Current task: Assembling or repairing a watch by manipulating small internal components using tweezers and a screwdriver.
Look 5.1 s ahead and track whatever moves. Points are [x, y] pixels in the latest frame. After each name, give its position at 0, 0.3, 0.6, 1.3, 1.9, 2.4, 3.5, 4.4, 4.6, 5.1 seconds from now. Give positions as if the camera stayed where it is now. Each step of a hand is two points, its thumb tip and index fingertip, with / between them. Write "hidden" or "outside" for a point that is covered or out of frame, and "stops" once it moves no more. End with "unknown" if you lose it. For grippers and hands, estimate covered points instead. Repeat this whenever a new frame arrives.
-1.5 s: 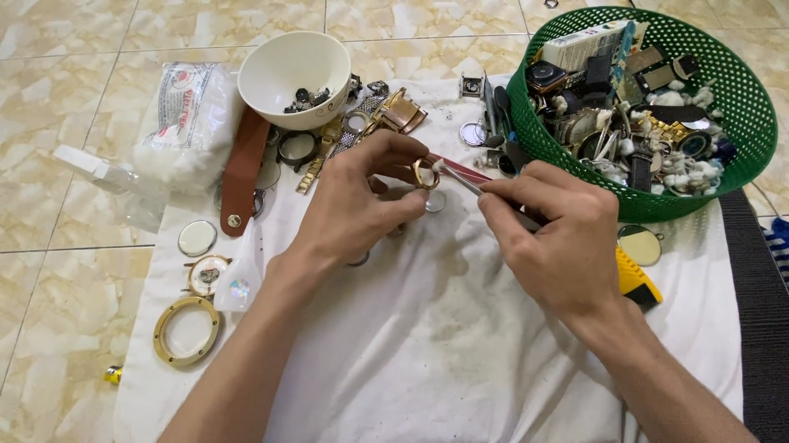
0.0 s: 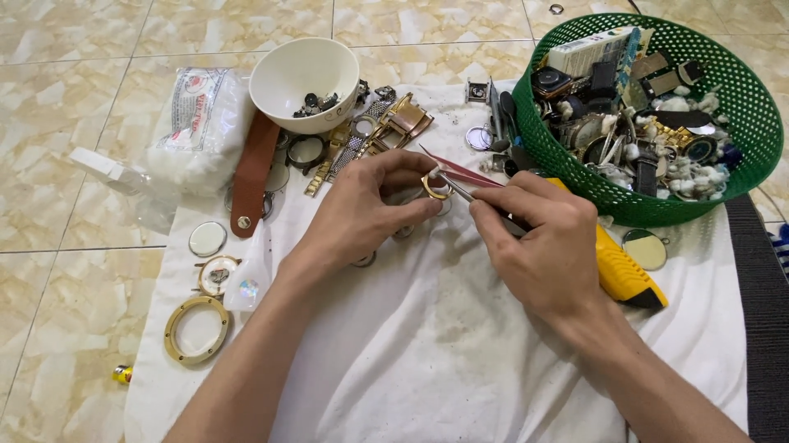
small gold watch case: [436, 185] [437, 184] [435, 184] [433, 180] [425, 176] stops
left hand: [438, 214]/[437, 176] [438, 213]/[440, 173] [435, 212]/[437, 173] [431, 207]/[435, 168] [427, 202]/[423, 167] [427, 202]/[432, 158] [425, 205]/[428, 163] stops

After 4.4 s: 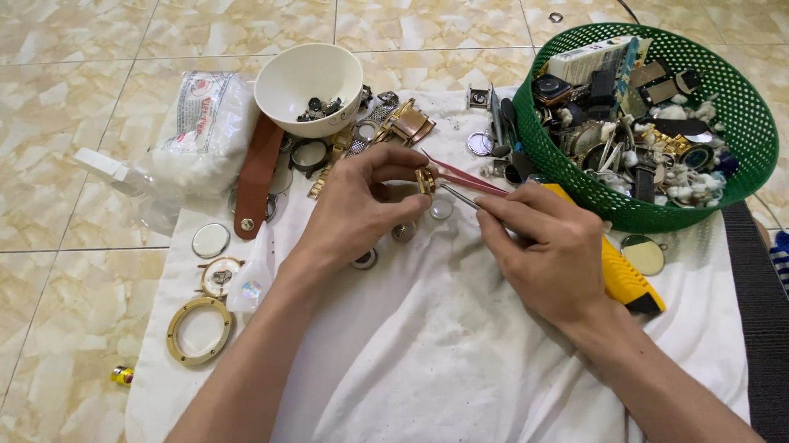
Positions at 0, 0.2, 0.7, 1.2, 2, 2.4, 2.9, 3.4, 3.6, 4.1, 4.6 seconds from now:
small gold watch case: [425, 181] [425, 181] [426, 182] [425, 182] [425, 181] [425, 180] [421, 178] [426, 179] [427, 180] [416, 167] [399, 140]
silver metal tweezers with cotton tip: [483, 210] [484, 211] [480, 213] [477, 209] [477, 213] [473, 207] [474, 216] [471, 207] [471, 207] [474, 205] [466, 183]
left hand: [425, 208]/[428, 169] [425, 208]/[427, 170] [428, 210]/[428, 172] [428, 209]/[425, 175] [430, 208]/[425, 174] [428, 205]/[429, 173] [424, 204]/[420, 169] [428, 205]/[429, 172] [429, 205]/[432, 175] [421, 191]/[421, 158] [393, 147]/[412, 141]
right hand: [487, 215]/[480, 197] [486, 215]/[478, 196] [479, 218]/[470, 200] [474, 213]/[465, 194] [478, 219]/[468, 202] [473, 213]/[463, 192] [476, 221]/[466, 203] [470, 213]/[462, 190] [470, 213]/[462, 191] [473, 210]/[467, 190] [464, 190]/[466, 181]

